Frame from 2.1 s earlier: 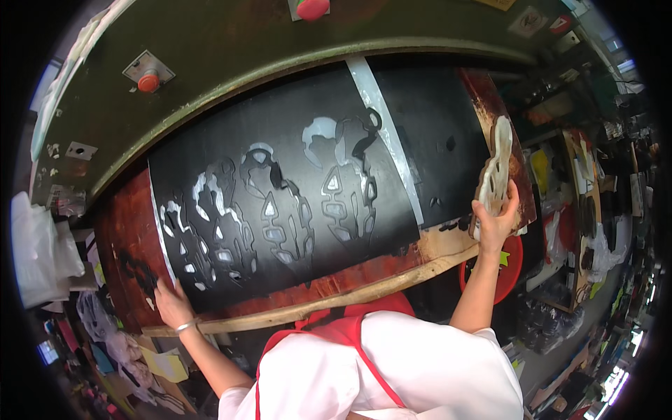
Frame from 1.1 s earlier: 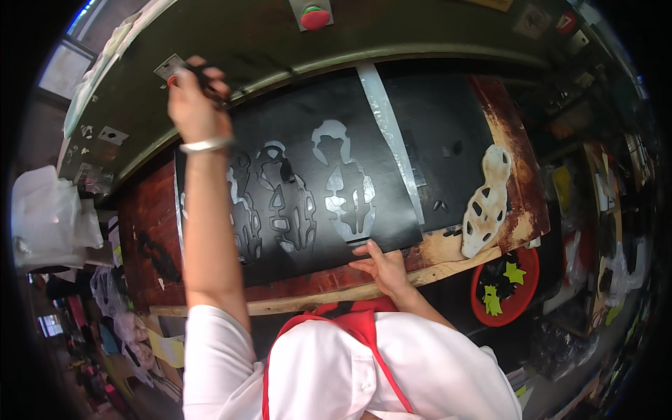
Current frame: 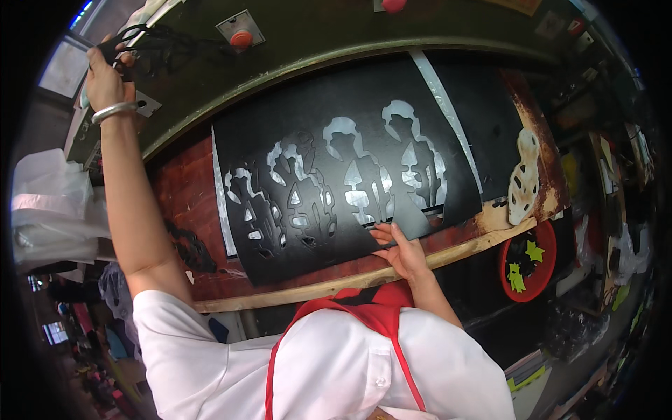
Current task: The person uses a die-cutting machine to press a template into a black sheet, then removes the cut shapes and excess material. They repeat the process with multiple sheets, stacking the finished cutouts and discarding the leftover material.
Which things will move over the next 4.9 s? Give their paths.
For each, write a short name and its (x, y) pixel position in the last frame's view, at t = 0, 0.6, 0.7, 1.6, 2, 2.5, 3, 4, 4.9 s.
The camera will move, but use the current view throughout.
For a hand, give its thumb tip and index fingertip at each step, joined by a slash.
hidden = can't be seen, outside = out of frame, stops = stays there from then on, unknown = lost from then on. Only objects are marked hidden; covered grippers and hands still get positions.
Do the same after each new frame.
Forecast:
large black sheet with cut holes: (336, 173) (337, 169) (339, 169) (331, 161) (335, 161) (336, 168) (327, 173) (332, 159) (332, 159)
bunch of black cutout shapes: (158, 46) (289, 165) (256, 142) (312, 177) (309, 181) (136, 112) (258, 200) (238, 207) (189, 223)
single black cutout shape: (255, 213) (255, 213) (255, 213) (255, 213) (255, 213) (255, 213) hidden hidden (281, 212)
left hand: (93, 55)/(114, 38) (282, 183)/(291, 178) (204, 130)/(221, 128) (303, 210)/(313, 206) (302, 212)/(312, 216) (76, 121)/(88, 114) (283, 261)/(282, 246) (201, 206)/(216, 196) (150, 225)/(155, 221)
right hand: (389, 226)/(376, 225) (338, 238)/(321, 239) (341, 238)/(328, 240) (308, 220)/(309, 220) (317, 239)/(316, 230) (339, 245)/(338, 238) (301, 262)/(291, 251) (259, 240)/(268, 244) (291, 233)/(294, 242)

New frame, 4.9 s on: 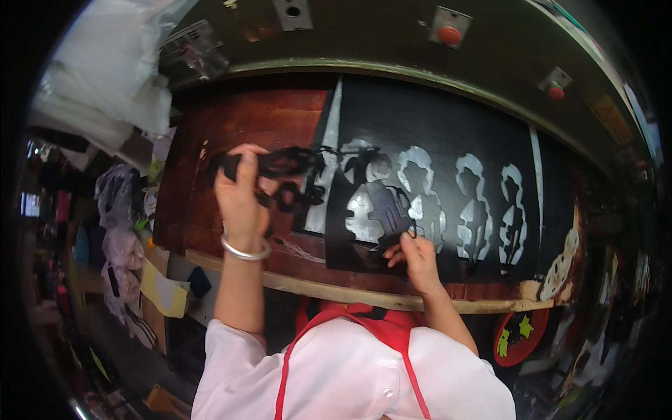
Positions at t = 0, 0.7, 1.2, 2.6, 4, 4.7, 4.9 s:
bunch of black cutout shapes: (289, 173) (235, 187) (238, 193) stops
single black cutout shape: (388, 210) (364, 200) (358, 185) (373, 228) (286, 228) (350, 223) (334, 222)
left hand: (249, 151)/(258, 150) (274, 225)/(271, 217) (355, 191)/(347, 197) (369, 191)/(371, 186) (281, 161)/(297, 185) (342, 186)/(353, 200) (334, 183)/(343, 198)
right hand: (400, 237)/(390, 244) (401, 184)/(394, 195) (376, 183)/(373, 198) (381, 254)/(398, 244) (389, 202)/(391, 212) (348, 222)/(370, 231) (367, 216)/(376, 209)

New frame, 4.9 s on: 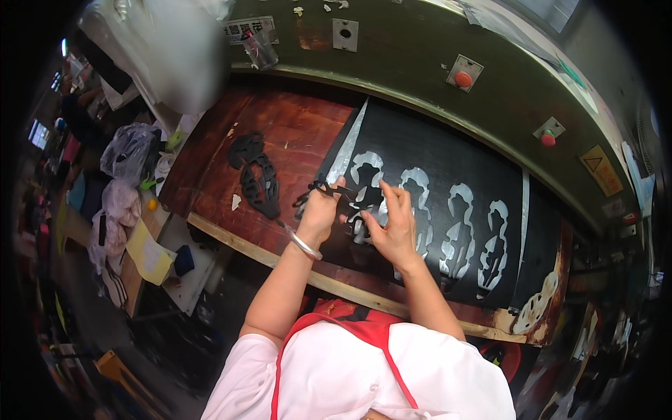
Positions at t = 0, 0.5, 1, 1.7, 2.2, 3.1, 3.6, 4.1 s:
single black cutout shape: (341, 199) (368, 210) (358, 203) (346, 301) (341, 258) (210, 144) (260, 183) hidden
left hand: (344, 179)/(348, 194) (364, 225)/(371, 209) (357, 221)/(358, 214) (316, 289)/(320, 295) (311, 262)/(321, 253) (213, 143)/(209, 132) (273, 217)/(270, 202) (423, 88)/(438, 79)
right hand: (366, 212)/(374, 208) (386, 222)/(387, 220) (395, 248)/(377, 248) (359, 209)/(355, 203) (356, 264)/(350, 216) (456, 259)/(451, 259) (441, 269)/(439, 271) (394, 290)/(399, 292)

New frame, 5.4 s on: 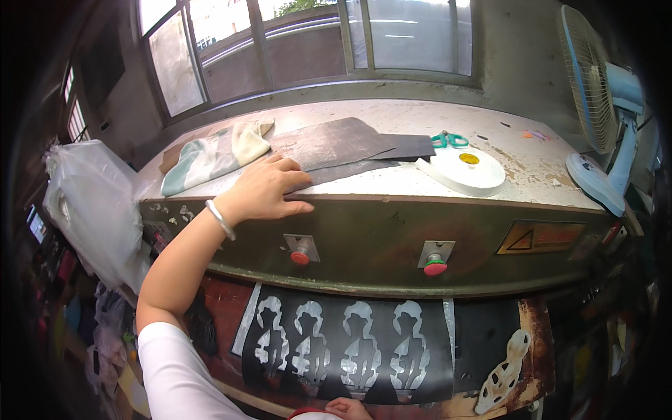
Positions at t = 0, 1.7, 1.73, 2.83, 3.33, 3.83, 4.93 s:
large black sheet with cut holes: (341, 346) (311, 323) (310, 323) (306, 326) (306, 326) (305, 326) (311, 321)
black scrap strip: (331, 152) (203, 313) (204, 312) (218, 326) (225, 336) (228, 340) (228, 333)
left hand: (298, 198)/(306, 177) (190, 292)/(193, 285) (192, 292)/(194, 285) (236, 315)/(233, 314) (241, 323)/(242, 322) (253, 336)/(251, 335) (262, 332)/(259, 334)
right hand: (325, 407)/(324, 407) (289, 387)/(283, 370) (290, 386)/(284, 369) (290, 386)/(287, 371) (292, 386)/(288, 370) (294, 383)/(290, 369) (304, 371)/(303, 363)

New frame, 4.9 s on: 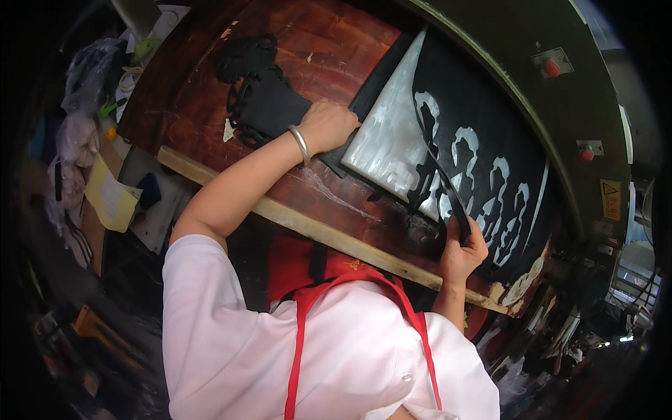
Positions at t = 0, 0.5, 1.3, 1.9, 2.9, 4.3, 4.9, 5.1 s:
large black sheet with cut holes: (483, 157) (480, 162) (474, 159) (478, 155) (460, 162) stops
black scrap strip: (294, 118) (297, 107) (287, 134) (297, 134) (291, 114) (279, 130) (493, 117) (551, 19)
silvery white backing board: (391, 126) (391, 126) (391, 126) (391, 126) (391, 126) (382, 116) (393, 98) (393, 98)
left hand: (354, 127)/(343, 128) (324, 177)/(330, 167) (341, 186)/(343, 183) (344, 125)/(333, 121) (352, 123)/(342, 121) (340, 138)/(327, 136) (487, 75)/(475, 64) unknown
right hand: (449, 220)/(455, 211) (439, 232)/(446, 217) (430, 224)/(436, 212) (426, 229)/(432, 216) (381, 250)/(388, 235) (356, 182)/(345, 191) (426, 221)/(416, 222) (466, 255)/(460, 253)

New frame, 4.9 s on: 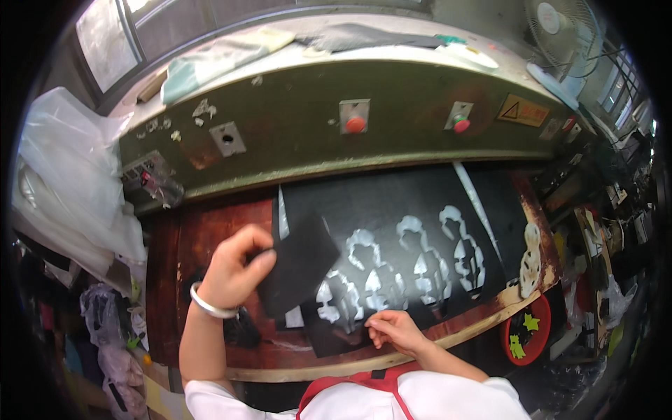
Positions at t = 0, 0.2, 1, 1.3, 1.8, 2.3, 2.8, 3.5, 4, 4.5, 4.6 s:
large black sheet with cut holes: (388, 252) (388, 252) (388, 252) (388, 252) (370, 234) (372, 230) (374, 230) (376, 233) (383, 255) (391, 251) (388, 249)
black scrap strip: (297, 266) (297, 110) hidden hidden hidden hidden hidden hidden hidden hidden hidden
silvery white backing board: (284, 220) (284, 220) (284, 220) (284, 220) (249, 268) (250, 268) (256, 270) (247, 265) (312, 242) (391, 230) (388, 223)
left hand: (267, 253)/(260, 251) (263, 60)/(264, 61) (267, 280)/(264, 277) (280, 271)/(278, 267) (289, 234)/(291, 224) (285, 239)/(288, 226) (294, 244)/(293, 232) (291, 250)/(289, 236) (267, 269)/(268, 256) (264, 304)/(260, 309) (265, 300)/(264, 310)
right hand: (372, 322)/(367, 327) (436, 310)/(429, 314) (351, 347)/(337, 331) (310, 332)/(291, 321) (303, 326)/(299, 323) (308, 326)/(303, 322) (310, 327)/(304, 321) (307, 328)/(300, 322) (494, 271)/(501, 262) (484, 277)/(487, 273) (488, 276)/(489, 273)

